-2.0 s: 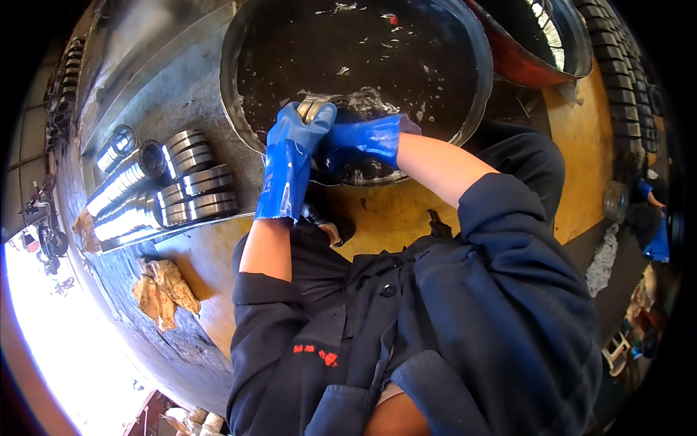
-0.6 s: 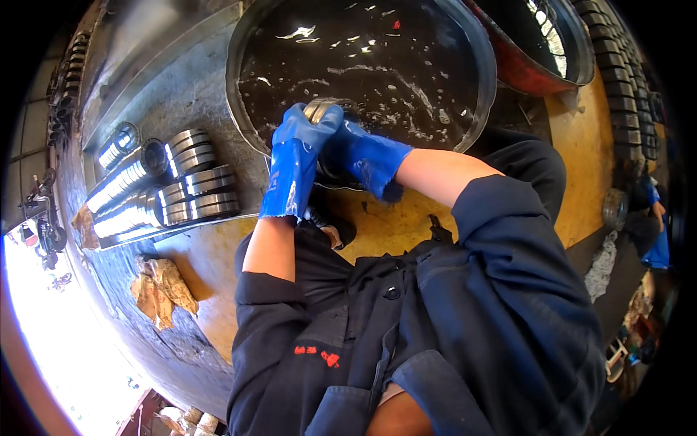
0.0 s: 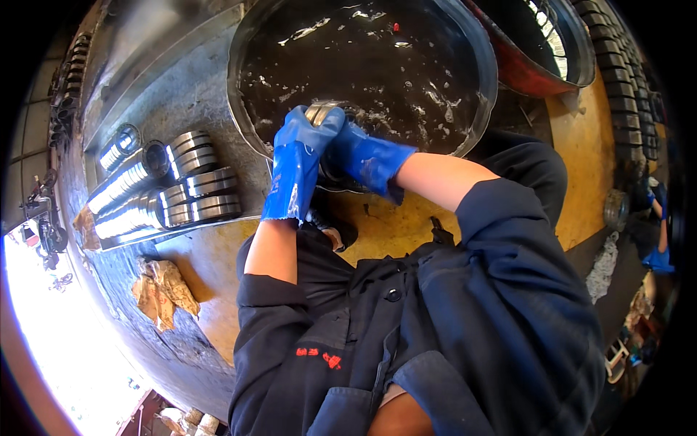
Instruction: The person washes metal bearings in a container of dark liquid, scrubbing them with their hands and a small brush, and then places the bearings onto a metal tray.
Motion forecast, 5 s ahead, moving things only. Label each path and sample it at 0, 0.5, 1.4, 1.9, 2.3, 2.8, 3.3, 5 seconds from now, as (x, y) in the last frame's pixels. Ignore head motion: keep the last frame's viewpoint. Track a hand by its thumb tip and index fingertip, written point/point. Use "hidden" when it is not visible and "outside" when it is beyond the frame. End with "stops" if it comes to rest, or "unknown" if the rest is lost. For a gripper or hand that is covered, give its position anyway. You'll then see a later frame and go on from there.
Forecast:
stacked steel roller bearings: (327, 129) (333, 126) (331, 138) (328, 144) (321, 127) (332, 123) (326, 128) (320, 133)
left hand: (337, 113)/(309, 117) (341, 110)/(311, 112) (337, 108)/(329, 116) (325, 122)/(338, 110) (340, 149)/(310, 137) (349, 149)/(322, 138) (315, 103)/(319, 122) (291, 110)/(304, 128)
right hand: (316, 157)/(315, 146) (314, 155)/(305, 149) (320, 164)/(312, 166) (330, 164)/(320, 155) (368, 143)/(361, 133) (365, 124)/(359, 137) (333, 136)/(327, 123) (327, 117)/(321, 117)

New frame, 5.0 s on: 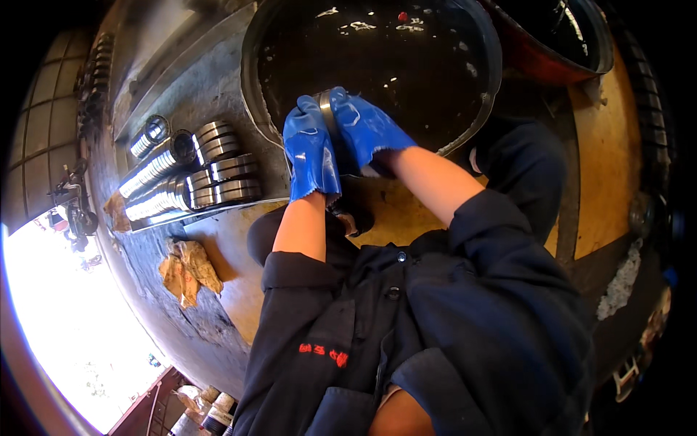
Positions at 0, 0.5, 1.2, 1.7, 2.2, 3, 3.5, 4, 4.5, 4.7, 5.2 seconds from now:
stacked steel roller bearings: (328, 120) (328, 118) (329, 116) (336, 117) (340, 115) (349, 112) (337, 117) (354, 108) (341, 113) (349, 111) (341, 113)
left hand: (300, 99)/(316, 116) (302, 101)/(315, 114) (334, 120)/(293, 113) (327, 110)/(302, 116) (327, 107)/(306, 115) (334, 101)/(315, 110) (329, 102)/(311, 112) (338, 98)/(319, 105) (334, 99)/(315, 106) stops
right hand: (331, 105)/(329, 105) (332, 100)/(329, 110) (340, 160)/(333, 147) (337, 149)/(337, 148) (346, 151)/(339, 144) (341, 134)/(338, 136) (343, 147)/(341, 144) (354, 150)/(354, 150) (336, 126)/(335, 124) (354, 150)/(348, 145) (338, 142)/(333, 142)

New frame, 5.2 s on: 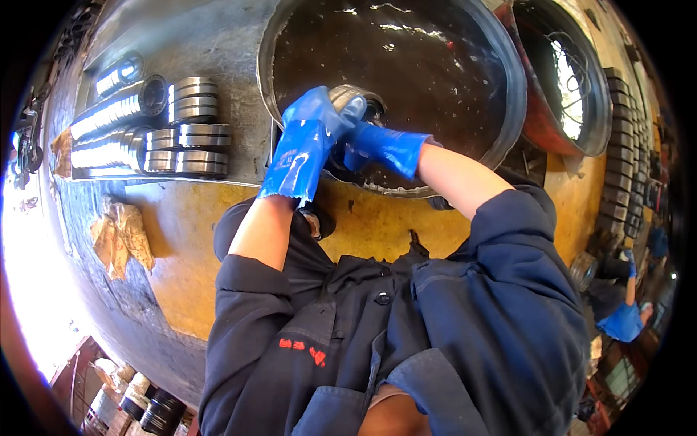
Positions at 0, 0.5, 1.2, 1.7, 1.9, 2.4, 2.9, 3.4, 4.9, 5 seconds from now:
right hand: (339, 142)/(331, 140) (328, 145)/(325, 148) (338, 140)/(334, 139) (344, 145)/(335, 145) (356, 143)/(345, 143) (337, 137)/(334, 139) (339, 155)/(329, 153) (333, 133)/(329, 131) (337, 127)/(330, 131) (336, 138)/(330, 144)

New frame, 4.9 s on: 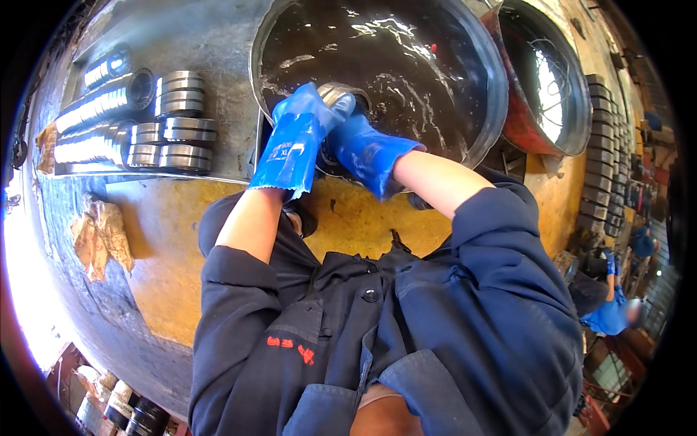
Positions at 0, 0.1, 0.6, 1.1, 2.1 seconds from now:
left hand: (351, 100)/(312, 94) (347, 100)/(309, 96) (348, 101)/(309, 99) (354, 101)/(315, 97) (362, 102)/(326, 99)
right hand: (325, 124)/(317, 128) (324, 134)/(317, 141) (325, 142)/(322, 140) (322, 124)/(319, 124) (324, 131)/(320, 125)

